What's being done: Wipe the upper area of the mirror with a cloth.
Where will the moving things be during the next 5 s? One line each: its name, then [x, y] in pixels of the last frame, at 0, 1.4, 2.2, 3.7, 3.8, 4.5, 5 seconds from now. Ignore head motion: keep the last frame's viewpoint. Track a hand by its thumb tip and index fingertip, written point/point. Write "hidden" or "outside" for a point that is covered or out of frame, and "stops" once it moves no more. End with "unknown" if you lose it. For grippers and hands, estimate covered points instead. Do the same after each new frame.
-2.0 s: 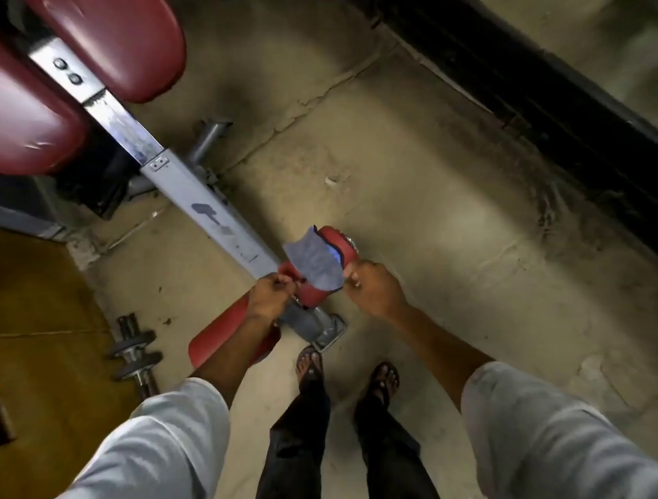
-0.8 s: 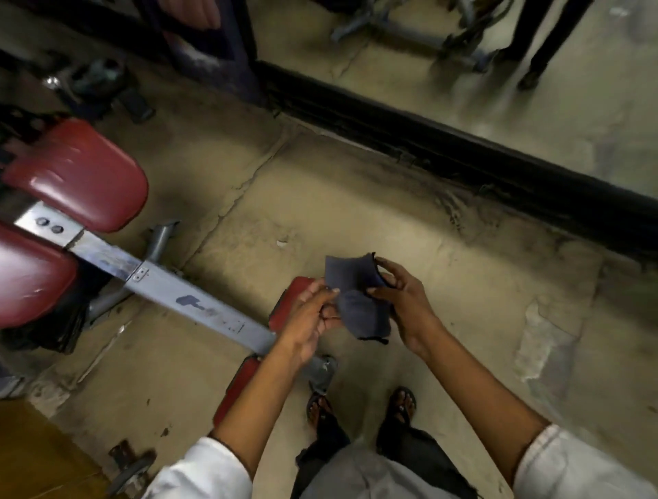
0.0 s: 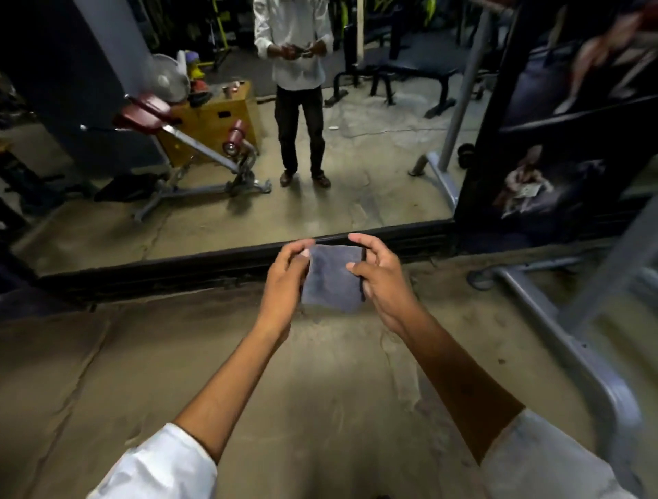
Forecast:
small grey cloth: [333, 276] [510, 10] outside outside outside outside outside
left hand: [306, 253]/[316, 248] outside outside outside stops
right hand: [346, 270]/[348, 242] [510, 5]/[502, 14] outside outside outside outside outside

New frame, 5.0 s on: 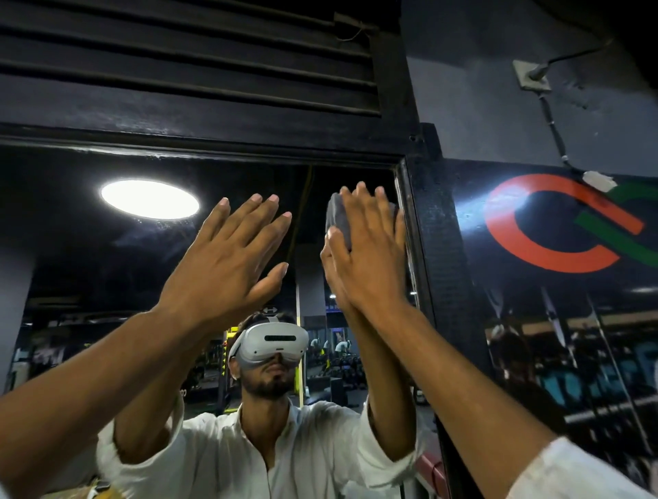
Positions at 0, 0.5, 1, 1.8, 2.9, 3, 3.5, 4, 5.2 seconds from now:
small grey cloth: [358, 219] [356, 223] [308, 209] [212, 268] [223, 239] [223, 262] [271, 272] [249, 324] [367, 284]
left hand: [283, 262]/[283, 210] [281, 263]/[280, 213] [206, 254]/[202, 201] [136, 242]/[142, 196] [151, 256]/[145, 199] [156, 261]/[153, 203] [182, 276]/[187, 219] [183, 275]/[189, 219] [270, 291]/[271, 238]
right hand: [338, 226]/[348, 190] [337, 233]/[348, 197] [289, 216]/[300, 178] [217, 281]/[200, 228] [220, 251]/[225, 202] [224, 280]/[220, 224] [275, 291]/[278, 237] [254, 345]/[237, 287] [366, 309]/[375, 253]

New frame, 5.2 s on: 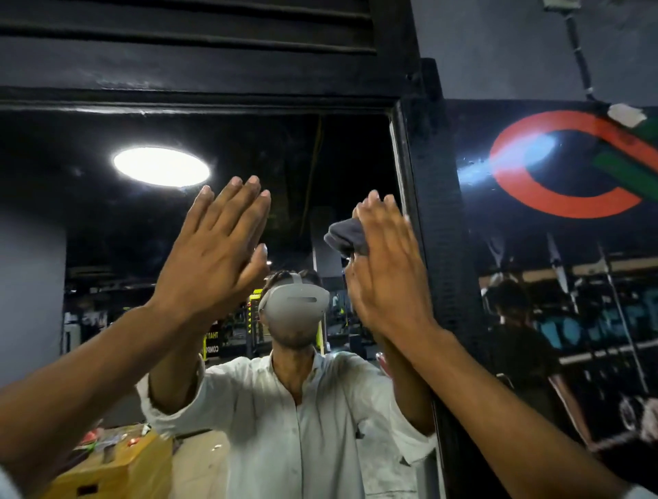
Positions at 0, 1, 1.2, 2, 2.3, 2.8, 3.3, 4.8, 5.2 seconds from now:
small grey cloth: [360, 235] [246, 171] [85, 227] [235, 209] [181, 182] [179, 188] [82, 219] [206, 261] [134, 353]
left hand: [262, 244]/[262, 192] [47, 249]/[47, 188] [43, 248]/[46, 187] [43, 248]/[44, 187] [45, 248]/[45, 186] outside outside [24, 316]/[37, 250] [22, 318]/[36, 252]
right hand: [360, 260]/[368, 203] [230, 181]/[255, 138] [79, 248]/[79, 186] [225, 223]/[256, 179] [174, 192]/[188, 143] [175, 202]/[186, 153] [83, 232]/[87, 176] [195, 274]/[223, 225] [145, 371]/[126, 308]

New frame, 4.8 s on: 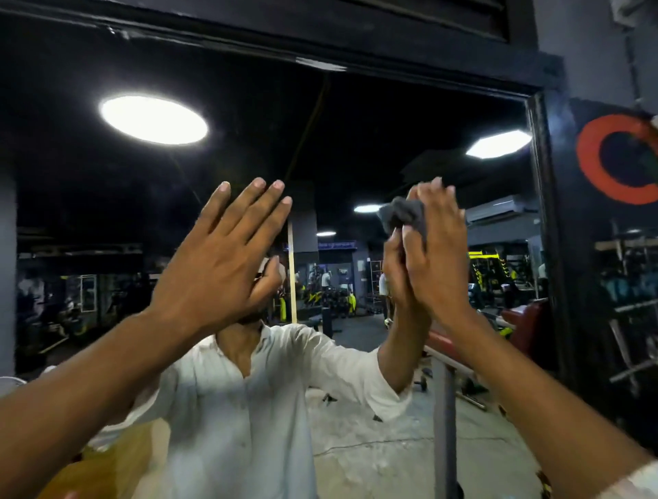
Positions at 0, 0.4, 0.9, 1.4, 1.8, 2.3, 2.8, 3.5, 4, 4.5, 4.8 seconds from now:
small grey cloth: [410, 216] [351, 291] [271, 216] [154, 215] [47, 196] [132, 262] [124, 309] [164, 79] [24, 74] [0, 53] outside
left hand: [275, 253]/[278, 195] [273, 255]/[279, 196] [114, 196]/[105, 121] [39, 179]/[47, 113] outside [61, 219]/[65, 140] [67, 220]/[66, 141] outside outside outside outside
right hand: [409, 226]/[425, 186] [351, 308]/[352, 252] [268, 238]/[265, 176] [166, 230]/[137, 159] [39, 222]/[11, 144] [144, 274]/[116, 211] [133, 336]/[95, 266] [154, 91]/[181, 38] [13, 86]/[43, 25] outside/[25, 8] outside

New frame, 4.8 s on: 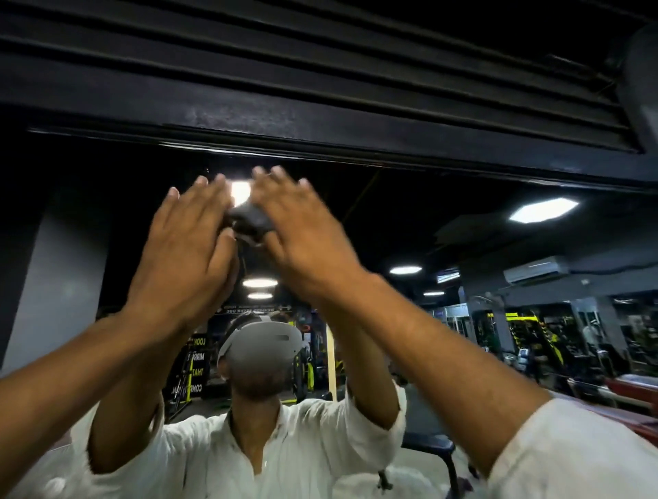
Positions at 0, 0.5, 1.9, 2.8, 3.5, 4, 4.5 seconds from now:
small grey cloth: [259, 217] [350, 270] [258, 205] [208, 351] [211, 216] [197, 182] [189, 170]
left hand: [227, 229]/[223, 181] [265, 284]/[275, 232] [147, 255]/[151, 198] [130, 301]/[133, 234] [22, 278]/[26, 206] outside outside
right hand: [267, 225]/[257, 176] [364, 283]/[359, 231] [250, 204]/[264, 167] [208, 362]/[210, 304] [202, 226]/[227, 187] [183, 182]/[219, 152] [180, 170]/[215, 144]

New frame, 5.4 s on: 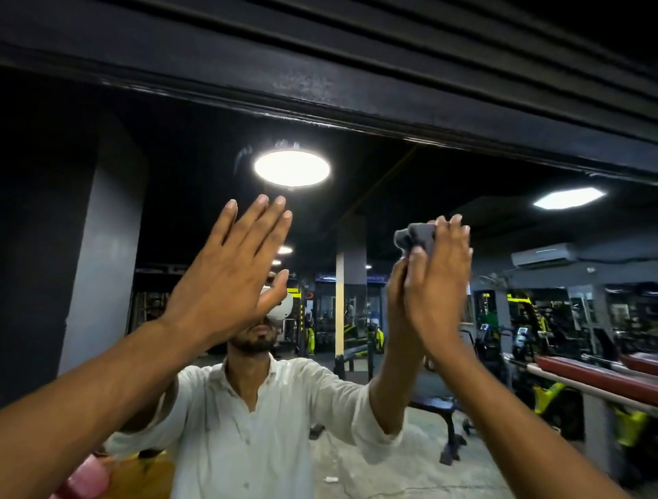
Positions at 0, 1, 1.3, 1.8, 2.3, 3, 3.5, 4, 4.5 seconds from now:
small grey cloth: [421, 241] [285, 220] [325, 204] [297, 190] [276, 171] [123, 221] [90, 264] [73, 233] outside
left hand: [284, 270]/[279, 211] [210, 247]/[204, 182] [233, 263]/[227, 198] [191, 270]/[175, 193] [98, 189]/[92, 124] [59, 183]/[76, 133] [65, 206]/[77, 148] [14, 197]/[25, 134] outside
right hand: [422, 248]/[447, 220] [284, 237]/[296, 190] [324, 217]/[332, 176] [290, 203]/[299, 160] [273, 177]/[293, 138] [118, 238]/[140, 184] [88, 285]/[102, 225] [70, 255]/[87, 194] outside

